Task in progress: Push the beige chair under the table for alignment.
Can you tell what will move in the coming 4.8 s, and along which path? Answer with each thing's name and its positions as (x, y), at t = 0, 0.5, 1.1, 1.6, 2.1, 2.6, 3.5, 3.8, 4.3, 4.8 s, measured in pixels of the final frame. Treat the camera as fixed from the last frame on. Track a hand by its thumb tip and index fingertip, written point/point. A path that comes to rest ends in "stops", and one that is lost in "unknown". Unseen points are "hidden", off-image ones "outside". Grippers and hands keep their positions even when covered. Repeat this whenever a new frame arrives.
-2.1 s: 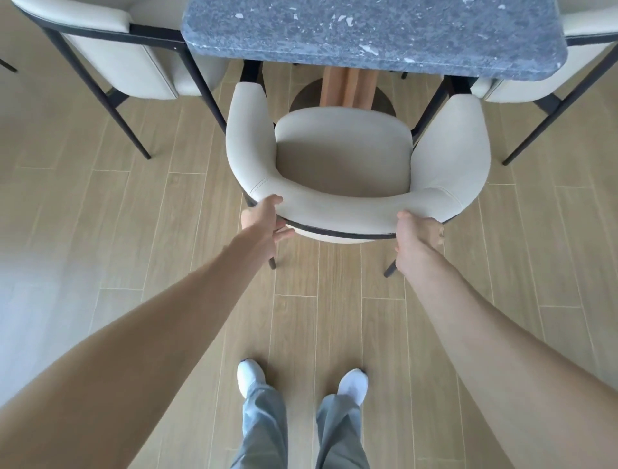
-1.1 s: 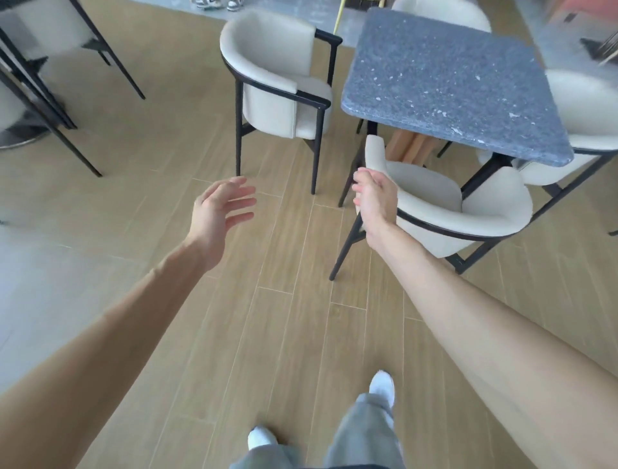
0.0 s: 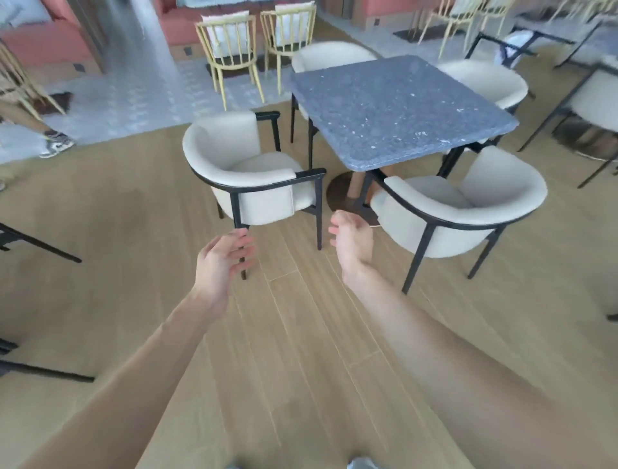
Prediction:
beige armchair with black frame: (249, 169) (249, 169) (249, 169) (249, 169) (249, 169) (249, 169) (260, 161) (271, 155) (279, 151) (277, 148)
left hand: (240, 237)/(246, 234) (125, 150)/(143, 152) (121, 89)/(128, 94) (160, 99)/(160, 102) (180, 110)/(180, 113) (193, 129)/(189, 137) (215, 127)/(217, 133) (229, 124)/(228, 127) (239, 119)/(237, 123) (233, 117)/(234, 121)
right hand: (335, 220)/(328, 220) (235, 158)/(244, 156) (188, 120)/(195, 123) (177, 130)/(182, 133) (194, 144)/(194, 153) (197, 151)/(197, 165) (219, 151)/(215, 153) (233, 145)/(230, 150) (243, 141)/(239, 143) (241, 138)/(237, 145)

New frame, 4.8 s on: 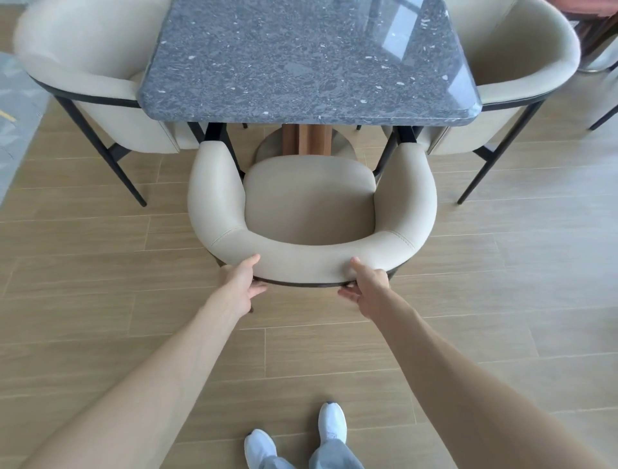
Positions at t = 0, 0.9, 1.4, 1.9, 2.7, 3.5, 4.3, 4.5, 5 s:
beige armchair with black frame: (310, 213) (285, 218) stops
beige armchair with black frame: (95, 73) (95, 73) (95, 73) (95, 73) (95, 73) (95, 73) (141, 78) (149, 82) (171, 93)
left hand: (261, 256)/(250, 261) outside outside outside outside outside outside/(57, 7) outside/(61, 4) outside/(77, 5)
right hand: (348, 258)/(350, 273) (66, 88)/(78, 100) outside outside outside (25, 14)/(30, 17) (38, 26)/(40, 45) (43, 24)/(44, 42) (54, 21)/(59, 43)

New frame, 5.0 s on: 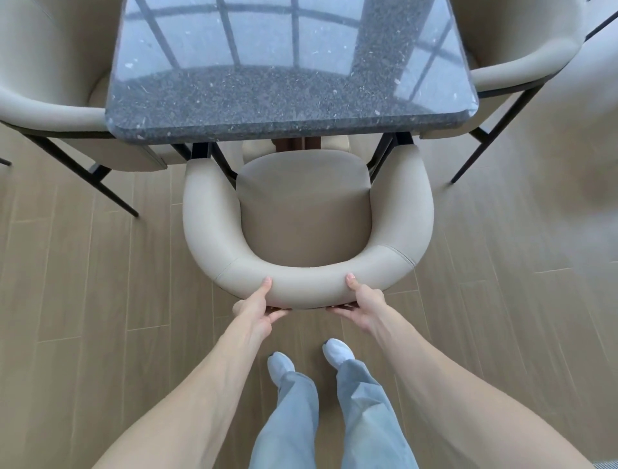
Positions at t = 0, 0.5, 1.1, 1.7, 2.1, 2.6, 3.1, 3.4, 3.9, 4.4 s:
beige armchair with black frame: (58, 82) (58, 82) (58, 82) (58, 82) (58, 82) (58, 82) (58, 82) (58, 82) (58, 82) (76, 59)
left hand: (276, 279)/(265, 293) (200, 186)/(205, 183) outside outside outside outside outside outside outside outside/(1, 10)
right hand: (342, 277)/(349, 287) (343, 168)/(338, 166) (59, 120)/(44, 125) outside outside outside outside outside outside outside

